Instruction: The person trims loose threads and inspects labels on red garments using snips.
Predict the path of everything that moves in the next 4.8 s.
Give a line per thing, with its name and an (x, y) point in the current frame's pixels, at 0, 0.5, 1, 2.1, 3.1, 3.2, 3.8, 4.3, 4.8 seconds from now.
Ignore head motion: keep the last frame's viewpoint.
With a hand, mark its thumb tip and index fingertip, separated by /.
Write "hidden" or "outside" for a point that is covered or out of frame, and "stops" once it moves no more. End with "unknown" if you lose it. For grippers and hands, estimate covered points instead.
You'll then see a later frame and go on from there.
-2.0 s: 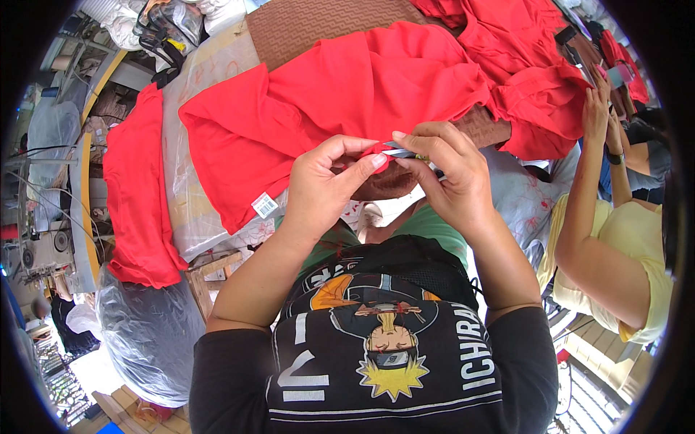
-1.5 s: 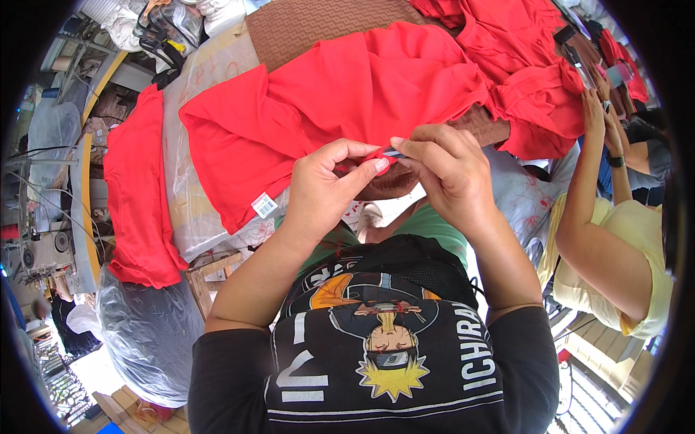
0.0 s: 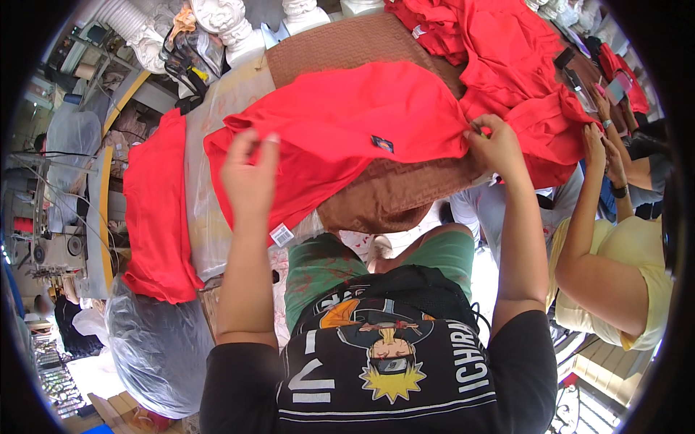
red T-shirt with labels: (331, 125) (341, 130) (332, 136) (330, 137) (333, 140) (333, 140) (269, 145) (279, 145) (282, 153)
thread snips: (478, 129) (497, 127) (477, 148) (475, 145) (456, 138) (452, 138) (483, 144) (453, 161) (383, 162)
left hand: (269, 137)/(260, 134) (250, 141)/(255, 137) (383, 164)/(390, 148) (317, 172)/(322, 148) outside (301, 411)/(342, 387) (138, 149)/(126, 143) (306, 177)/(299, 175) (293, 135)/(293, 125)
right hand: (466, 130)/(474, 120) (481, 119)/(484, 128) (455, 143)/(460, 128) (451, 145)/(455, 145) (440, 134)/(450, 131) (442, 135)/(452, 131) (454, 127)/(455, 130) (425, 156)/(431, 154) (372, 166)/(366, 136)

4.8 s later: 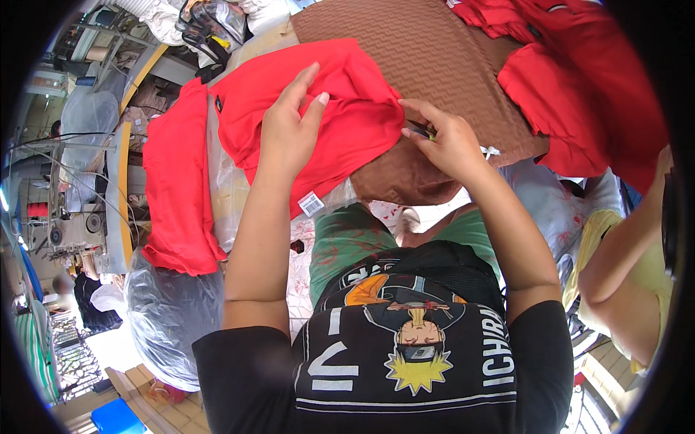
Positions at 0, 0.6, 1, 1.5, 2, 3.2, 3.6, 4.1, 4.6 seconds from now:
red T-shirt with labels: (315, 114) (310, 115) (308, 111) (357, 107) (353, 107) (350, 108) (348, 108) (354, 111) (348, 111)
thread snips: (421, 130) (437, 138) (439, 135) (476, 116) (481, 124) (470, 150) (456, 155) (469, 138) (452, 168)
left hand: (325, 97)/(325, 87) (329, 202)/(333, 210) (321, 178)/(311, 173) (395, 103)/(404, 92) (423, 172)/(422, 151) (430, 170)/(425, 143) (424, 155)/(422, 144) (364, 92)/(367, 94) (344, 139)/(324, 109)
right hand: (410, 133)/(404, 102) (421, 140)/(419, 125) (422, 136)/(419, 124) (460, 106)/(446, 100) (460, 118)/(450, 112) (451, 147)/(453, 140) (440, 161)/(449, 136) (441, 137)/(432, 138) (423, 180)/(423, 173)

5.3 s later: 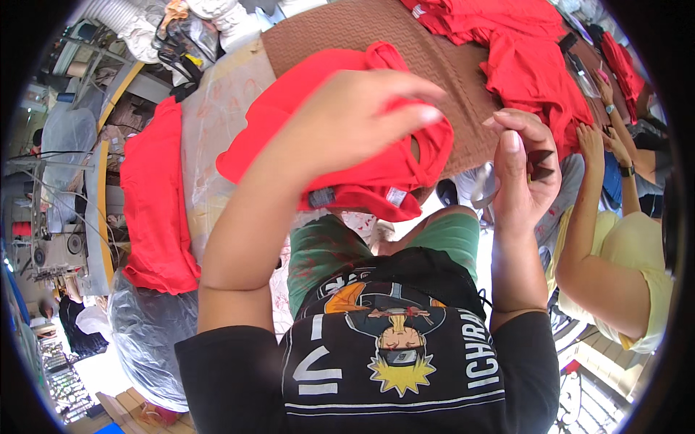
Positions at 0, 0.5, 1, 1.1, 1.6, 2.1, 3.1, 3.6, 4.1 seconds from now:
red T-shirt with labels: (342, 136) (342, 134) (371, 113) (372, 118) (353, 134) (356, 129) (361, 131) (361, 129) (359, 123)
thread snips: (536, 165) (431, 159) (571, 113) (572, 115) (493, 119) (510, 118) (434, 166) (417, 153) (428, 152)
left hand: (422, 110)/(426, 93) (318, 186)/(317, 169) (287, 151)/(288, 133) (269, 147)/(270, 131) (276, 128)/(275, 119) (274, 143)/(278, 116) (333, 146)/(341, 141) (341, 150)/(343, 125) (383, 177)/(374, 140)
right hand: (502, 133)/(498, 116) (416, 170)/(432, 158) (560, 92)/(548, 89) (559, 93)/(548, 90) (472, 109)/(470, 102) (485, 105)/(489, 95) (403, 166)/(403, 158) (391, 154)/(392, 134) (398, 151)/(402, 133)

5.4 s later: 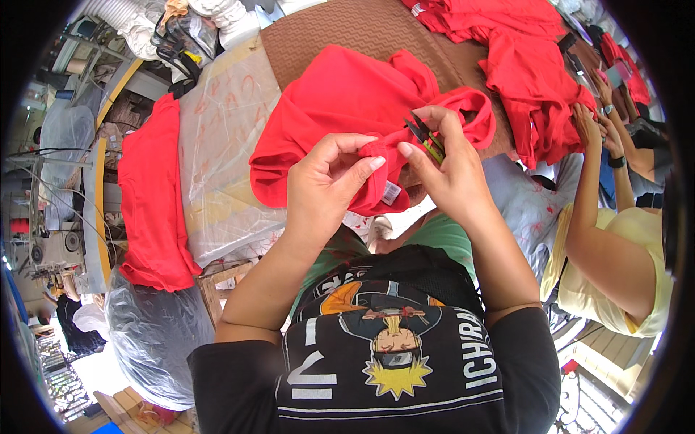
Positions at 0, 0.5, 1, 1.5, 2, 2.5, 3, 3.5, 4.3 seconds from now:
red T-shirt with labels: (356, 117) (352, 116) (353, 117) (356, 118) (360, 122) (357, 124) (348, 123) (374, 120) (362, 128)
thread snips: (428, 140) (413, 156) (418, 154) (443, 140) (465, 133) (544, 101) (389, 126) (514, 111) (508, 116)
left hand: (376, 162)/(372, 143) (376, 162)/(371, 143) (374, 165)/(372, 144) (345, 146)/(355, 116) (373, 156)/(377, 139) (392, 217)/(405, 190) (309, 147)/(309, 130) (352, 153)/(358, 137) (261, 93)/(258, 81)
right hand: (405, 151)/(415, 124) (398, 168)/(399, 141) (404, 162)/(404, 138) (402, 153)/(407, 147) (435, 141)/(428, 139) (522, 82)/(522, 74) (381, 122)/(380, 108) (490, 94)/(489, 89) (478, 109)/(475, 102)

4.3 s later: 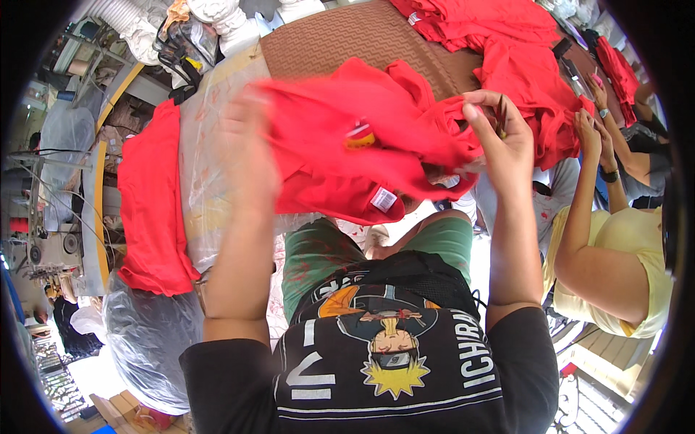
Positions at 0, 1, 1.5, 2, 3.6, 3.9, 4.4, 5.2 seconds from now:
red T-shirt with labels: (358, 139) (330, 132) (331, 129) (331, 130) (339, 126) (334, 122) (358, 150) (308, 109)
thread snips: (501, 126) (430, 166) (438, 172) (439, 178) (516, 100) (524, 97) (602, 119) (492, 122)
left hand: (262, 104)/(259, 92) (335, 166)/(332, 163) (335, 189)/(327, 187) (332, 201)/(326, 204) (224, 140)/(223, 127) (204, 135)/(203, 124) (72, 187)/(75, 109) (388, 153)/(377, 134)
right hand: (471, 120)/(468, 113) (403, 184)/(405, 178) (418, 170)/(429, 161) (419, 171)/(430, 166) (486, 90)/(482, 94) (509, 85)/(501, 86) (580, 105)/(566, 61) (473, 126)/(470, 106)

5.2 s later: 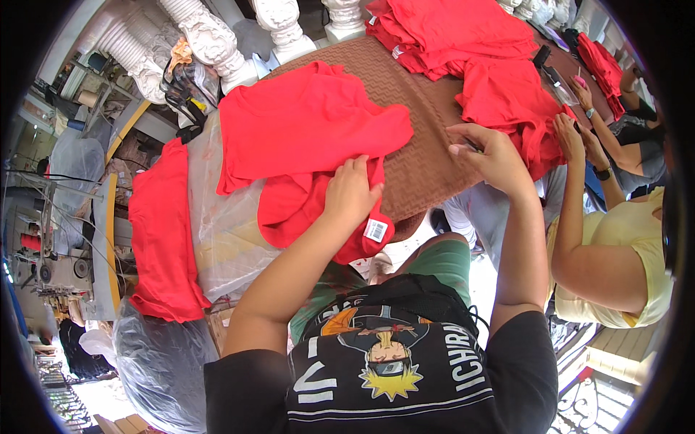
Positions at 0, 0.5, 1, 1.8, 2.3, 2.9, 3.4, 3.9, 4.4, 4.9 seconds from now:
red T-shirt with labels: (306, 146) (306, 154) (299, 165) (309, 78) (324, 137) (347, 128) (363, 149) (377, 149) (377, 149) (316, 88)
thread snips: (474, 144) (401, 132) (439, 132) (573, 62) (499, 110) (464, 108) (514, 88) (500, 125) (508, 144) (477, 136)
left hand: (381, 183)/(370, 166) (319, 171)/(326, 153) (231, 158)/(240, 143) (502, 135)/(498, 100) (318, 190)/(303, 163) (344, 184)/(316, 144) (265, 157)/(262, 134) outside (403, 257)/(405, 217) (165, 100)/(160, 94)
right hand: (455, 151)/(452, 132) (398, 134)/(391, 112) (412, 146)/(400, 120) (531, 19)/(532, 1) (469, 103)/(467, 87) (428, 101)/(431, 97) (496, 73)/(505, 65) (475, 108)/(473, 96) (480, 127)/(478, 118) (452, 138)/(461, 133)

